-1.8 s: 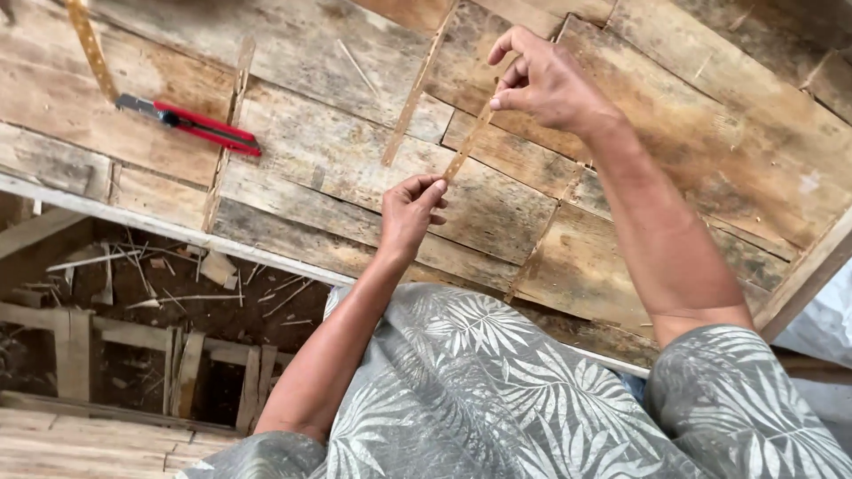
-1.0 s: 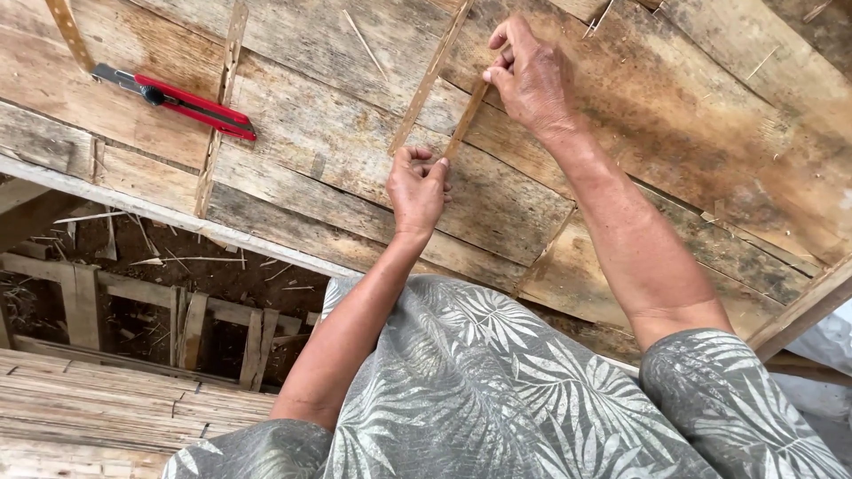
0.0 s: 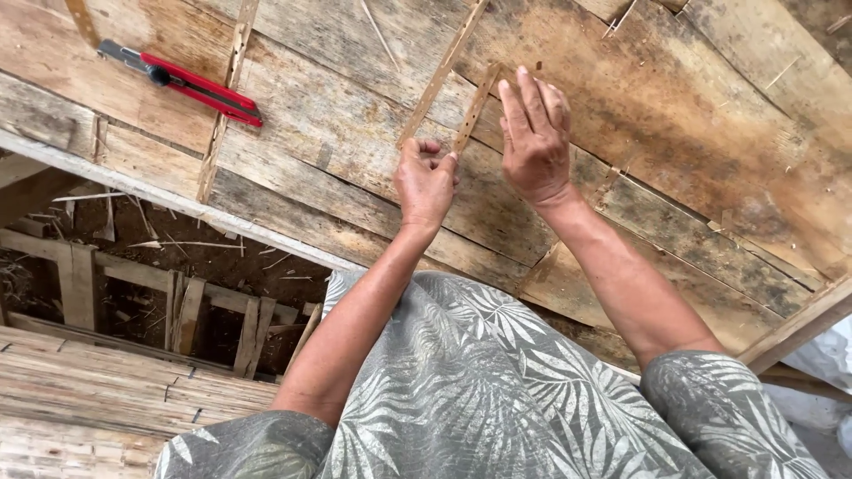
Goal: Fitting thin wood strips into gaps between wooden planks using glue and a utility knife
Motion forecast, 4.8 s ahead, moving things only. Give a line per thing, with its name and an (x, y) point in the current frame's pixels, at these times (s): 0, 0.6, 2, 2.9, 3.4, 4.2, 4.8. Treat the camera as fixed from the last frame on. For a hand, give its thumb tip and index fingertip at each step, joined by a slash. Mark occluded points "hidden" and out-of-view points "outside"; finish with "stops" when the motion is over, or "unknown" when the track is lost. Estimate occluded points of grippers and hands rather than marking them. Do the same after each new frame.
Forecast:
short brown perforated tape strip: (474, 110) (475, 114) (470, 116) (477, 109) (481, 126) (489, 153) (489, 153)
left hand: (454, 153)/(440, 149) (451, 156)/(440, 149) (447, 150)/(436, 144) (419, 151)/(427, 142) (462, 169)/(465, 129) (458, 169)/(462, 134) (501, 229)/(514, 196)
right hand: (507, 112)/(512, 80) (504, 63)/(509, 72) (479, 123)/(498, 60) (422, 192)/(441, 149) (458, 141)/(466, 94) (444, 233)/(462, 198) (487, 331)/(481, 317)

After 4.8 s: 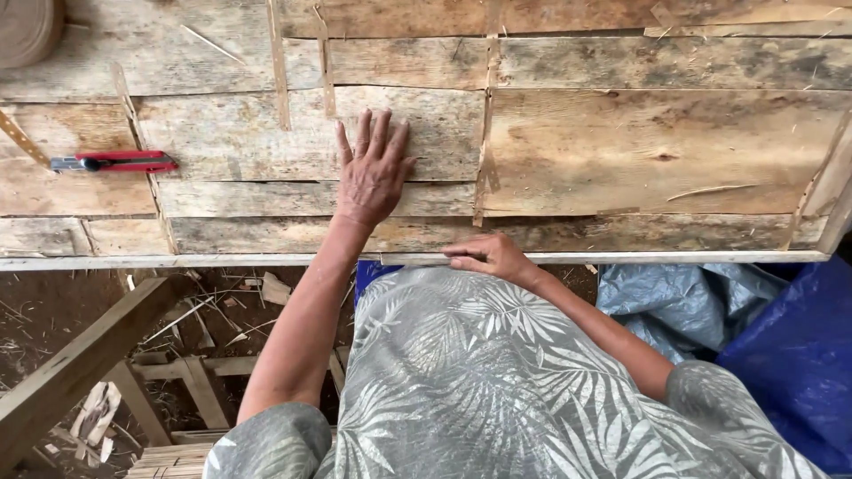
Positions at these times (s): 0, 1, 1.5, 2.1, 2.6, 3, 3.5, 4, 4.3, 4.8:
left hand: (414, 157)/(405, 118) (472, 193)/(482, 150) (468, 191)/(481, 161) (485, 197)/(481, 155) (488, 201)/(477, 157) (487, 201)/(476, 157) (449, 219)/(449, 194) (418, 217)/(417, 194) (365, 249)/(349, 225) (128, 217)/(88, 206)
right hand: (456, 263)/(445, 253) (466, 197)/(478, 159) (486, 204)/(484, 172) (497, 202)/(499, 167) (498, 202)/(504, 162) (497, 204)/(503, 161) (501, 207)/(506, 170) (505, 228)/(506, 210) (496, 289)/(485, 272) (399, 243)/(389, 250)

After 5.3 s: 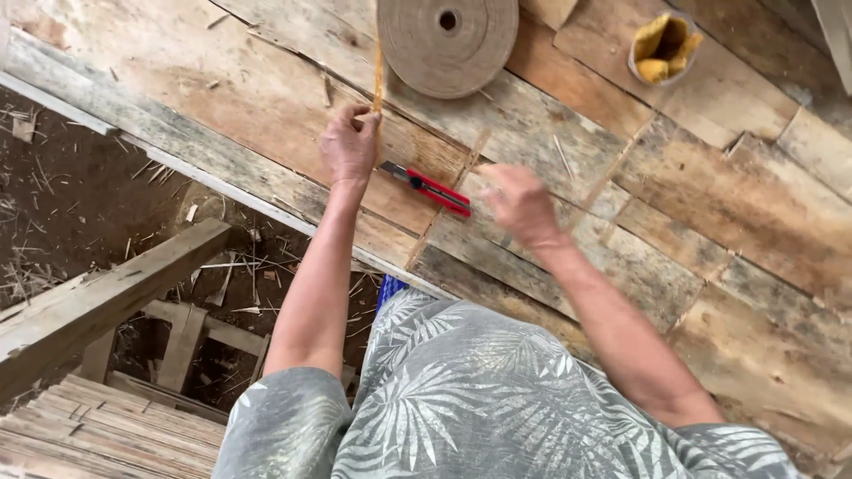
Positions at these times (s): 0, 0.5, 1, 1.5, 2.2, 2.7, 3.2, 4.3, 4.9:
short brown perforated tape strip: hidden hidden hidden hidden (333, 73) (376, 100) (444, 120) hidden hidden
left hand: (381, 111)/(370, 107) (383, 100)/(381, 100) (363, 81)/(368, 80) (357, 91)/(354, 89) (349, 94)/(348, 97) (341, 84)/(348, 88) (420, 108)/(424, 96) (646, 54)/(672, 6) (654, 63)/(669, 17)
right hand: (480, 190)/(480, 170) (430, 153)/(424, 138) (359, 71)/(368, 73) (359, 84)/(366, 90) (340, 65)/(338, 67) (407, 94)/(403, 74) (469, 117)/(467, 121) (654, 50)/(657, 43) (677, 49)/(679, 50)

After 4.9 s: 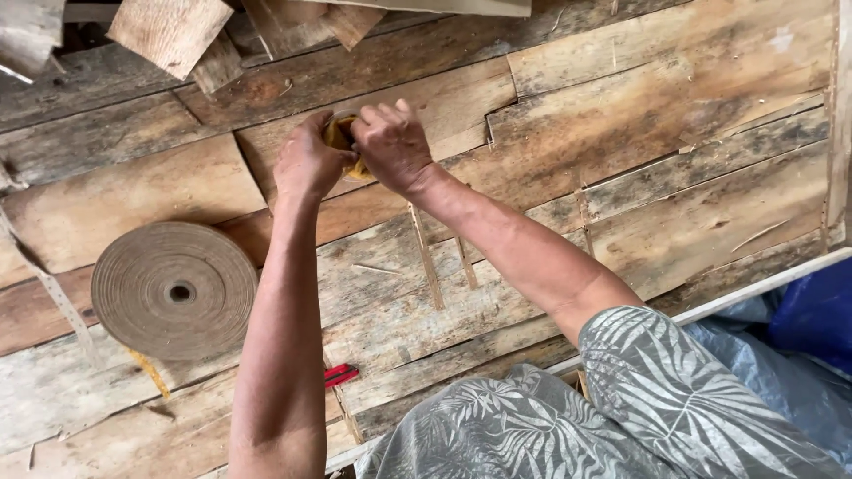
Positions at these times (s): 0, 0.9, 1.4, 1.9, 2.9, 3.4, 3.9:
short brown perforated tape strip: hidden (357, 123) (469, 81) (546, 121) (583, 75) (584, 80) (503, 110)
left hand: (357, 162)/(333, 116) (358, 142)/(325, 120) (348, 133)/(317, 104) (497, 156)/(476, 121) (454, 160)/(463, 123) (456, 154)/(451, 127) (473, 142)/(464, 111)
right hand: (361, 135)/(361, 141) (339, 109)/(381, 91) (559, 56)/(571, 39) (572, 143)/(573, 150) (609, 127)/(601, 122) (614, 119)/(605, 118) (516, 147)/(513, 153)

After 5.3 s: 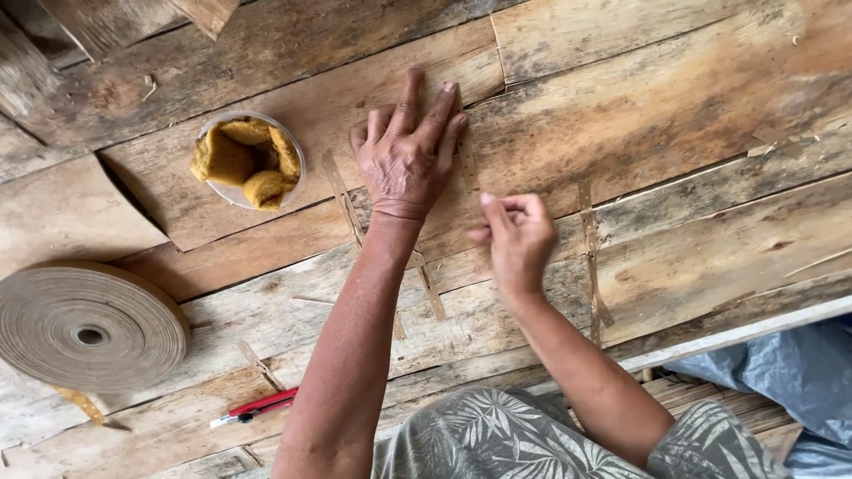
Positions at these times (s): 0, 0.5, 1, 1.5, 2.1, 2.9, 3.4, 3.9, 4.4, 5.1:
short brown perforated tape strip: (469, 157) (464, 138) (463, 123) stops
left hand: (464, 113)/(451, 86) (464, 107)/(451, 86) (411, 101)/(412, 65) (423, 96)/(422, 60) (453, 100)/(445, 88) (444, 291)/(432, 269) (242, 446)/(231, 438) (98, 377)/(74, 379) (53, 373)/(40, 369) (45, 393)/(31, 382)
right hand: (490, 196)/(490, 212) (433, 241)/(458, 175) (438, 164)/(444, 111) (436, 146)/(437, 86) (448, 247)/(456, 195) (459, 296)/(463, 251) (462, 274)/(462, 252) (294, 325)/(272, 313) (49, 387)/(23, 391) (117, 385)/(47, 389)

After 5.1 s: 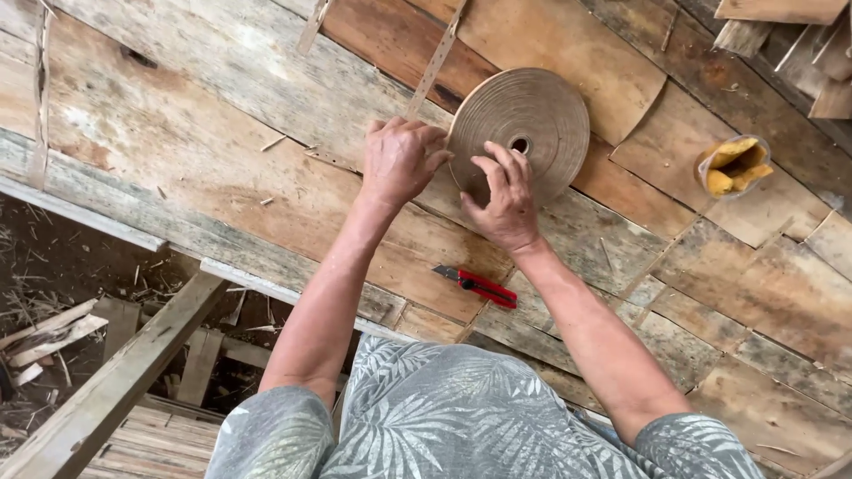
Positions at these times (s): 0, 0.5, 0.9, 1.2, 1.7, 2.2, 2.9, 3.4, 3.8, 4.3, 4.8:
short brown perforated tape strip: hidden hidden hidden hidden (367, 95) (429, 160) (524, 260) (698, 300) (722, 198) (716, 184) (712, 172)
left hand: (445, 155)/(444, 138) (452, 153)/(443, 160) (431, 128)/(423, 148) (429, 119)/(424, 127) (448, 110)/(446, 112) (398, 104)/(407, 113) (536, 288)/(533, 169) (625, 296)/(631, 214) (732, 198)/(765, 141) (713, 166)/(743, 117) (726, 167)/(748, 128)
right hand: (464, 193)/(473, 158) (478, 169)/(472, 147) (457, 140)/(451, 121) (455, 112)/(461, 117) (450, 110)/(462, 113) (446, 109)/(452, 113) (545, 246)/(538, 235) (777, 310)/(800, 300) (764, 192)/(784, 179) (720, 160)/(731, 157) (731, 164)/(750, 164)

